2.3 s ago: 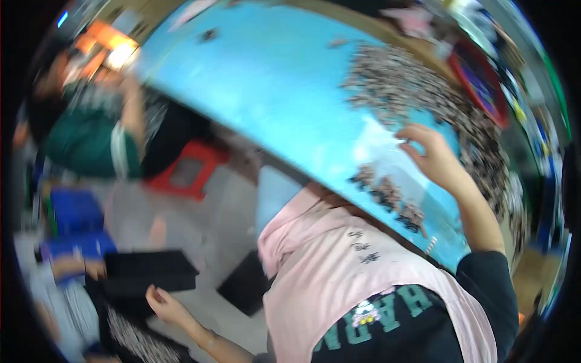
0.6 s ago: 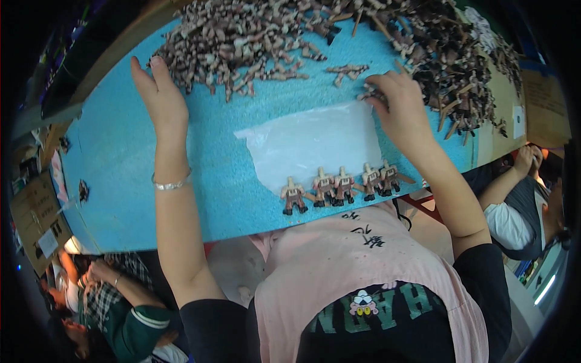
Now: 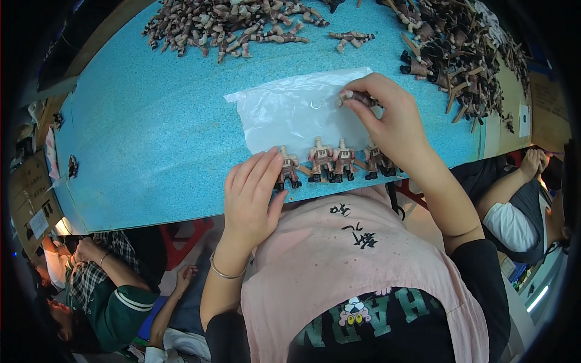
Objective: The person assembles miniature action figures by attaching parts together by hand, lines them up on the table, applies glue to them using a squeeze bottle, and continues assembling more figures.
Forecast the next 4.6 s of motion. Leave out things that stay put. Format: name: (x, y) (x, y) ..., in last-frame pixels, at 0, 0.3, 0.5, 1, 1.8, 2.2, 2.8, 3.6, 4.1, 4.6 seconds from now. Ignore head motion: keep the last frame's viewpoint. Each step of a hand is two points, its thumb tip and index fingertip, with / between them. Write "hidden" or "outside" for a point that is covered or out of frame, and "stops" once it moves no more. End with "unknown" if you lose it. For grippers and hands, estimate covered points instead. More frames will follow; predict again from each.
headless brown figure body with sword: (288, 170) (288, 168) (286, 168) (266, 201) (260, 191) (260, 190) (244, 190) (257, 212) (254, 221) (257, 207)
small beige figure part: (358, 97) (333, 102) (340, 99) (261, 201) (264, 205) (264, 203) (233, 189) (250, 216) (260, 231) (261, 218)
left hand: (281, 193)/(280, 155) (281, 190)/(281, 152) (279, 191)/(277, 155) (279, 216)/(243, 170) (286, 213)/(256, 168) (268, 202)/(258, 175) (237, 205)/(226, 190) (270, 221)/(241, 185) (278, 248)/(267, 202) (278, 230)/(263, 198)
right hand: (350, 103)/(349, 92) (334, 104)/(332, 94) (337, 100)/(333, 91) (287, 199)/(274, 186) (289, 204)/(272, 191) (287, 203)/(274, 191) (281, 175)/(277, 159) (273, 224)/(281, 213) (277, 228)/(246, 191) (276, 218)/(246, 193)

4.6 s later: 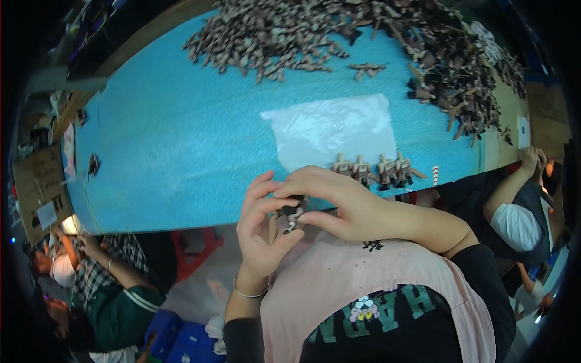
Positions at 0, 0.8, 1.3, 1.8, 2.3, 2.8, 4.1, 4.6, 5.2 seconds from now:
headless brown figure body with sword: (290, 209) (102, 154) stops
headless brown figure body with sword: (341, 167) (341, 167) (341, 167) (305, 187) (301, 186) (303, 188) (324, 287) (329, 282) (368, 174)
small beige figure part: (292, 220) (101, 157) stops
small beige figure part: (367, 70) (374, 81) (355, 120) (336, 156) (308, 196) (308, 197) (317, 283) (328, 290) (371, 188)
left hand: (306, 232)/(293, 204) (164, 137)/(149, 118) (338, 194)/(344, 155) (308, 205)/(295, 173) (310, 207)/(296, 177) (301, 201)/(297, 183) (314, 276)/(310, 264) (340, 292)/(332, 252) (373, 204)/(362, 172)
right hand: (305, 221)/(280, 197) (372, 85)/(369, 73) (355, 125)/(353, 115) (341, 160)/(325, 152) (317, 203)/(307, 189) (319, 204)/(312, 191) (329, 273)/(337, 269) (335, 270)/(330, 250) (364, 191)/(351, 161)

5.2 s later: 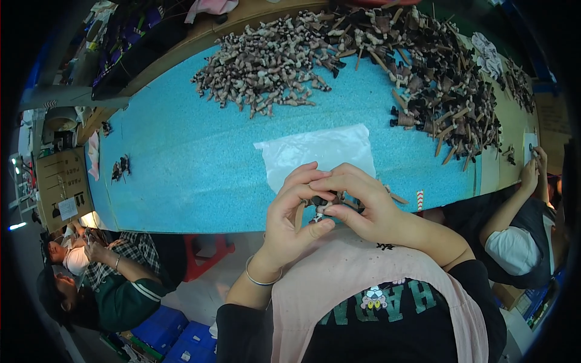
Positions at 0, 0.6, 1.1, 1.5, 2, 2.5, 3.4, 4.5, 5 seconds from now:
headless brown figure body with sword: (320, 201) (168, 163) (127, 162) (134, 161) stops
headless brown figure body with sword: (335, 199) (335, 199) (335, 199) (335, 199) (342, 204) (316, 210) (296, 204) (290, 203) (293, 224)
small beige figure part: (321, 212) (168, 167) (128, 164) stops
small beige figure part: hidden hidden (315, 104) (312, 97) (351, 132) (334, 154) (297, 213) (280, 199) (284, 224)
left hand: (334, 225)/(328, 197) (183, 166)/(171, 158) (156, 161)/(137, 152) (300, 215)/(299, 192) (337, 220)/(344, 189) (319, 226)/(312, 193) (315, 228)/(295, 188) (281, 210)/(278, 199) (281, 215)/(284, 209)
right hand: (329, 213)/(315, 188) (316, 112)/(313, 99) (336, 101)/(332, 94) (319, 104)/(324, 92) (354, 131)/(349, 121) (336, 156)/(332, 148) (314, 220)/(302, 209) (312, 200)/(314, 173) (304, 219)/(309, 227)

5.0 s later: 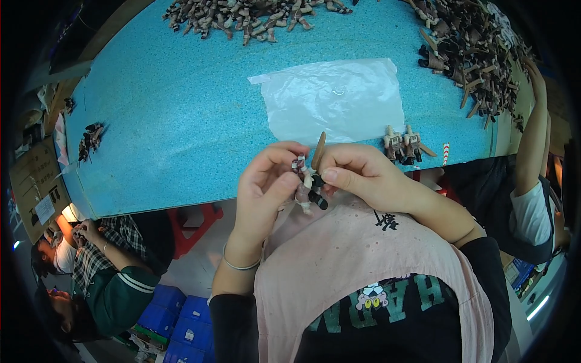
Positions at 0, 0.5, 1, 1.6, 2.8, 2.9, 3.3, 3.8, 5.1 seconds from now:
headless brown figure body with sword: (314, 184) (311, 170) (305, 175) (276, 149) (107, 127) stops
headless brown figure body with sword: (393, 144) (393, 144) (393, 144) (393, 144) (393, 144) (393, 144) (373, 147) (348, 150) (313, 157)
small beige figure part: (303, 184) (300, 177) (306, 187) (278, 162) (105, 130) stops
small beige figure part: hidden hidden hidden hidden (359, 16) (369, 37) (353, 83) (353, 81) (320, 168)
left hand: (290, 172)/(292, 162) (311, 186)/(289, 155) (318, 209)/(311, 168) (289, 176)/(280, 150) (348, 174)/(358, 132) (359, 175)/(372, 132) (382, 167)/(397, 132) (344, 172)/(345, 133) (310, 171)/(306, 146)
right hand: (322, 175)/(327, 186) (316, 192)/(317, 178) (318, 193)/(298, 155) (318, 153)/(296, 124) (369, 15)/(361, 2) (377, 35)/(372, 27) (355, 88)/(355, 77) (353, 89)/(351, 82) (329, 176)/(320, 164)

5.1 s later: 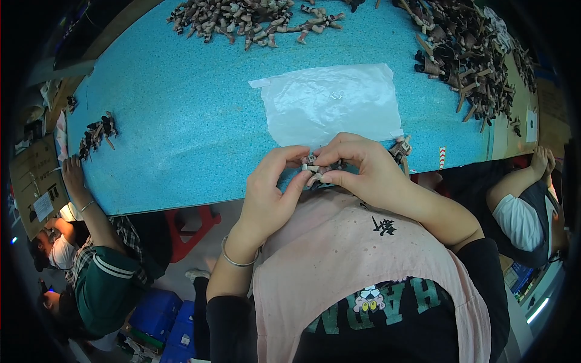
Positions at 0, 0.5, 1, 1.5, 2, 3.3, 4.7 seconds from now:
headless brown figure body with sword: (310, 161) (303, 155) (306, 182) (287, 164) (261, 162) (123, 122) hidden
headless brown figure body with sword: (400, 150) (400, 150) (400, 150) (400, 150) (400, 150) (400, 150) (299, 171)
small beige figure part: (318, 172) (293, 148) (300, 182) (285, 168) (274, 171) (124, 126) hidden
left hand: (308, 174)/(303, 149) (287, 167)/(280, 153) (283, 174)/(289, 164) (266, 184)/(246, 149) (236, 203)/(230, 164) (125, 138)/(103, 150) (303, 180)/(296, 147)
right hand: (326, 179)/(317, 167) (325, 154)/(327, 117) (305, 172)/(312, 189) (282, 197)/(281, 170) (242, 190)/(214, 160) outside (345, 56)/(341, 44)

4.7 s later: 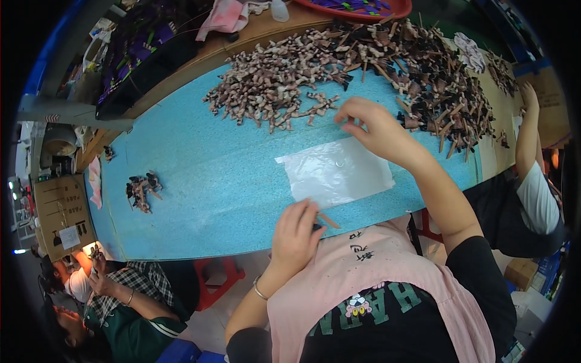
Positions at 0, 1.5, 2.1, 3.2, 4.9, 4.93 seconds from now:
headless brown figure body with sword: (317, 222) (317, 224) (312, 221) (313, 227) (321, 235) (319, 235)
small beige figure part: hidden (326, 201) (319, 227) (308, 221) (313, 242) (312, 243)
left hand: (320, 230)/(313, 204) (323, 240)/(299, 206) (328, 240)/(304, 204) (301, 233)/(294, 221) (316, 248)/(303, 232) (316, 249)/(303, 231)
right hand: (343, 131)/(339, 122) (330, 201)/(320, 196) (328, 231)/(319, 222) (325, 219)/(318, 199) (323, 253)/(321, 239) (324, 253)/(321, 237)

